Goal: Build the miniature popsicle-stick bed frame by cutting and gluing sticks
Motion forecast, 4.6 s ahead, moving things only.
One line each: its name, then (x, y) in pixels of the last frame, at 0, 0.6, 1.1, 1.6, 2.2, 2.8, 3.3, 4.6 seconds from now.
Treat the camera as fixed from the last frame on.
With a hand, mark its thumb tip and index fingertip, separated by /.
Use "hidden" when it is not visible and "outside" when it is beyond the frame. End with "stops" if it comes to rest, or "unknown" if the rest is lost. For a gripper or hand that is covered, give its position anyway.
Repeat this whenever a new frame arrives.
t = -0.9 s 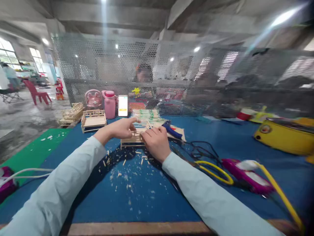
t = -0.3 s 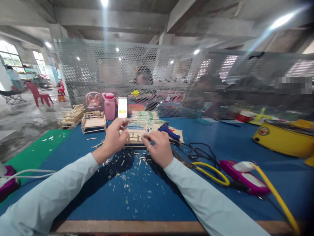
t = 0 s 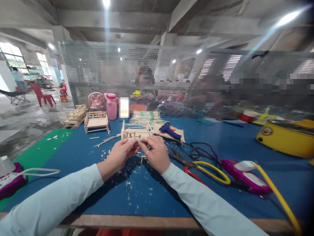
scissors with red and yellow handles: (192, 167) (192, 167) (190, 169) (158, 172) (157, 173) (193, 165) (196, 163) (196, 163)
short wooden stick piece: (137, 140) (136, 147) (140, 151) (142, 152) (142, 154) (143, 157) (139, 153) (140, 135)
left hand: (137, 139)/(139, 142) (136, 145)/(132, 148) (143, 153)/(141, 156) (144, 156)/(142, 157) (146, 158)/(143, 161) (147, 163)/(145, 163) (138, 156)/(138, 148) (136, 135)/(141, 125)
right hand: (139, 142)/(139, 145) (138, 158)/(134, 146) (193, 176)/(194, 159) (152, 174)/(152, 172) (153, 176)/(158, 182) (198, 167)/(192, 162) (141, 150)/(143, 153) (143, 136)/(144, 138)

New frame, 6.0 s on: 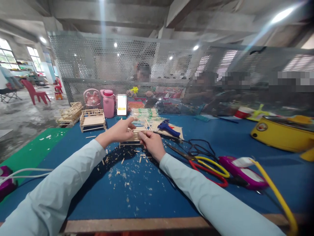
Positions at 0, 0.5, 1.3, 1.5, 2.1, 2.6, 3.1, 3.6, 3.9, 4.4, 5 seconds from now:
blue hot glue gun: (168, 128) (168, 128) (168, 128) (168, 128) (168, 128) (168, 128) (165, 127) (178, 121) (174, 122) (161, 129) (157, 128)
short wooden stick piece: hidden hidden hidden hidden (132, 146) (137, 152) hidden hidden hidden hidden hidden
left hand: (130, 132)/(138, 120) (110, 136)/(110, 127) (134, 135)/(137, 119) (131, 135)/(137, 121) (132, 148)/(133, 145) (137, 153)/(138, 148) (125, 144)/(127, 146) (124, 141)/(119, 138) (122, 135)/(119, 142) (123, 136)/(117, 144) (122, 136)/(117, 144)
right hand: (139, 132)/(137, 136) (139, 132)/(139, 139) (138, 133)/(135, 135) (138, 133)/(135, 136) (147, 137)/(144, 139) (156, 136)/(155, 131) (164, 132)/(166, 128) (184, 116)/(177, 120) (177, 123)/(168, 126) (161, 131)/(158, 131) (157, 131)/(155, 133)

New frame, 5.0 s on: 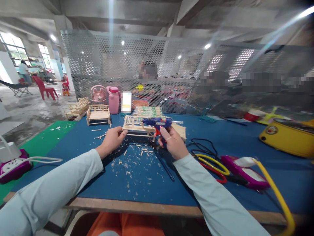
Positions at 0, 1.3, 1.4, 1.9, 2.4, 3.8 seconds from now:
miniature wooden stick bed frame: (140, 127) (140, 127) (140, 127) (140, 129) (143, 131) (142, 133)
blue hot glue gun: (160, 125) (165, 124) (165, 124) (168, 127) (180, 117) (172, 126)
left hand: (126, 131)/(121, 138) (127, 131)/(120, 138) (127, 131)/(120, 138) (126, 133)/(120, 140) (129, 137)/(126, 142) (133, 134)/(138, 118)
right hand: (160, 127)/(158, 130) (165, 125)/(165, 130) (165, 126)/(165, 130) (168, 129)/(167, 133) (177, 122)/(181, 117) (151, 132)/(152, 134)

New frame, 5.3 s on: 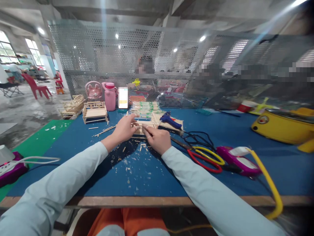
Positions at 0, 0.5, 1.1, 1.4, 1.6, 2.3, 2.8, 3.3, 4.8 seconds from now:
miniature wooden stick bed frame: (140, 130) (140, 130) (140, 129) (139, 129) (140, 128) (140, 128) (133, 126) stops
left hand: (138, 127)/(140, 117) (138, 127)/(140, 117) (135, 130)/(140, 117) (126, 126)/(131, 112) (119, 126)/(120, 121) (120, 129)/(118, 119) (121, 130)/(117, 117) (123, 133)/(121, 122) (128, 126)/(129, 115)
right hand: (145, 130)/(142, 126) (144, 125)/(143, 132) (144, 125)/(144, 135) (151, 129)/(146, 130) (166, 126)/(162, 123) (153, 129)/(149, 117) (142, 122)/(141, 114) (174, 121)/(175, 110) (154, 124)/(148, 116)

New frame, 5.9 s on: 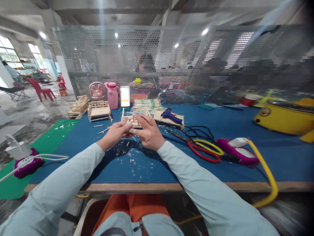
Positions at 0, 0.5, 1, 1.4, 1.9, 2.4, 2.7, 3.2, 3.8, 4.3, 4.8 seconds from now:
miniature wooden stick bed frame: (135, 122) (136, 123) (135, 122) (135, 122) (135, 121) (135, 121) (136, 122) (137, 121) (149, 110) (149, 108) (138, 112)
bunch of long thin wooden sticks: (104, 130) (104, 130) (104, 130) (104, 130) (104, 130) (104, 130) (104, 130) (108, 121) (114, 124) (116, 127) (119, 130)
left hand: (131, 120)/(133, 127) (109, 124)/(112, 111) (122, 129)/(128, 115) (123, 127)/(124, 113) (124, 124)/(122, 118) (123, 128)/(123, 119) (108, 120)/(109, 113) (104, 126)/(105, 128) (125, 120)/(121, 120) (126, 122)/(124, 122) (119, 129)/(120, 130)
right hand: (140, 133)/(130, 131) (151, 129)/(144, 129) (147, 130)/(140, 130) (150, 127)/(141, 122) (157, 117)/(157, 106) (164, 147)/(164, 133) (160, 141)/(158, 132) (151, 119)/(150, 116) (167, 111)/(167, 111) (168, 112)/(167, 111) (154, 113)/(153, 113)

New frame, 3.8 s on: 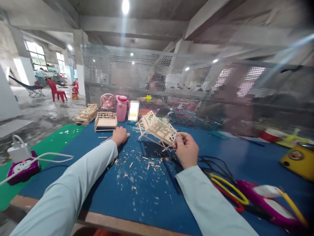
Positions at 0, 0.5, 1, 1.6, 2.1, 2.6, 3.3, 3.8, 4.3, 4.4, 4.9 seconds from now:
miniature wooden stick bed frame: (157, 130) (158, 129) (145, 131) (139, 135) stops
blue-handled cutting pliers: (168, 167) (168, 167) (168, 167) (168, 167) (168, 167) (170, 166) (162, 149) (142, 149) (174, 151) (160, 151) (174, 145)
bunch of long thin wooden sticks: (118, 138) (120, 142) (122, 146) (113, 151) (121, 150) (122, 150) (111, 154) stops
left hand: (130, 135)/(125, 133) (130, 136)/(128, 137) (122, 144)/(122, 145) (110, 141)/(110, 145) (120, 144)/(119, 144) (121, 154)/(118, 153) (133, 133)/(138, 140) (137, 147)/(139, 143) (143, 154)/(147, 150) (149, 163)/(152, 162) (137, 145)/(136, 152)
right hand: (176, 135)/(176, 134) (177, 136)/(176, 135) (162, 134)/(161, 134) (151, 134)/(149, 132) (158, 136)/(159, 129) (195, 163)/(190, 166) (183, 157)/(183, 166) (163, 150)/(160, 162) (203, 156)/(198, 172) (185, 160)/(180, 174) (168, 158)/(163, 138)

